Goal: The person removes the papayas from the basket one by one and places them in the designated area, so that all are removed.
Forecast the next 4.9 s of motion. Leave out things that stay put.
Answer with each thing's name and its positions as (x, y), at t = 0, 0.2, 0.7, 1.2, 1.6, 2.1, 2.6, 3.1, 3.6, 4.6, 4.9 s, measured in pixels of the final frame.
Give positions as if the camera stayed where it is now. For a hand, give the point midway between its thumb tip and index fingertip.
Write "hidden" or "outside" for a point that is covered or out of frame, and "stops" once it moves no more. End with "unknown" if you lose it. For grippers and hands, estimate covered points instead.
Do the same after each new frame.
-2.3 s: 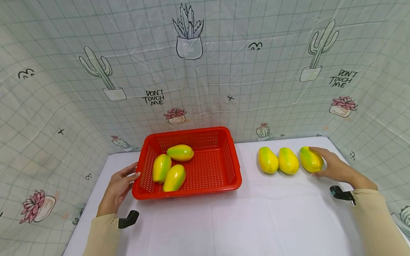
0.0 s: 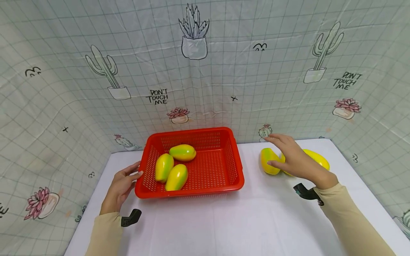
right hand: (267, 151) (256, 151) (233, 154) (213, 157) (200, 159) (191, 165) (183, 172) (180, 175) (178, 177) (180, 178) (181, 179)

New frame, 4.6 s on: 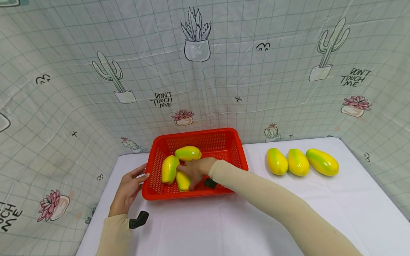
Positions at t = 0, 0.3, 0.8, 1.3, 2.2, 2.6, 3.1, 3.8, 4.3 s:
yellow-green papaya: (183, 181) (185, 180) (196, 171) (213, 160) (249, 153) (263, 161) (273, 172) (282, 187) (286, 191)
right hand: (185, 179) (187, 180) (195, 170) (212, 162) (249, 155) (263, 163) (273, 175) (282, 188) (285, 192)

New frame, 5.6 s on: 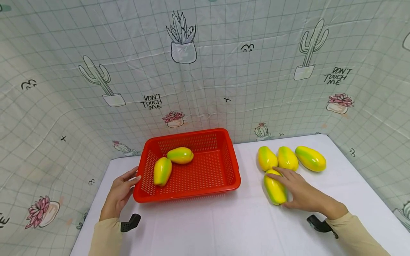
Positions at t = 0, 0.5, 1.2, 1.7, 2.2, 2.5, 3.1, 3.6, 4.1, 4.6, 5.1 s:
yellow-green papaya: (275, 187) (263, 186) stops
yellow-green papaya: (180, 155) (180, 155) (180, 155) (180, 155) (180, 155) (180, 155) (180, 155) (180, 155) (179, 156) (181, 159) (189, 163)
right hand: (275, 189) (272, 186) (256, 170) (249, 170) (233, 164) (217, 159) (194, 154) (185, 155) (182, 156) (183, 159) (189, 163)

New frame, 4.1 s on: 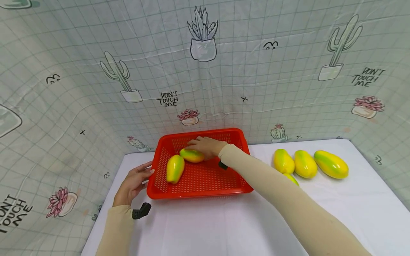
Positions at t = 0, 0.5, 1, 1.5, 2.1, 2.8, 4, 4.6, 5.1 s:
yellow-green papaya: (192, 155) (194, 157) (202, 162) (205, 165) (218, 158) (256, 151) (313, 172) (321, 186) (323, 194)
right hand: (195, 154) (195, 158) (202, 162) (204, 166) (216, 161) (251, 152) (304, 171) (312, 184) (313, 191)

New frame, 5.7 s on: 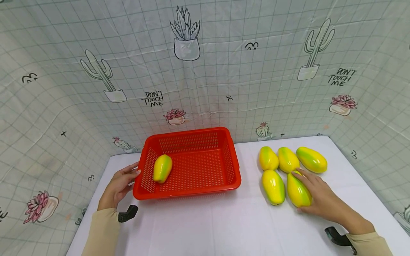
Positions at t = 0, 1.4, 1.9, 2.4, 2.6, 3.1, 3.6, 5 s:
right hand: (293, 190) (280, 179) (255, 169) (228, 163) (216, 162) (195, 159) (179, 160) (162, 166)

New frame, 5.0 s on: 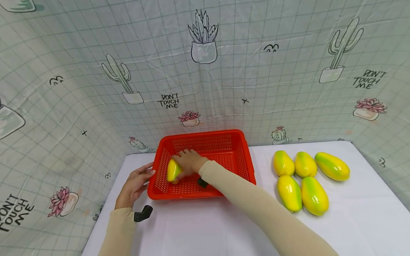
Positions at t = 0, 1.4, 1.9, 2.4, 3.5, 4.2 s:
yellow-green papaya: (174, 171) (189, 165) (208, 159) (230, 157) (274, 168) (292, 178)
right hand: (175, 168) (190, 165) (207, 160) (229, 157) (274, 168) (290, 180)

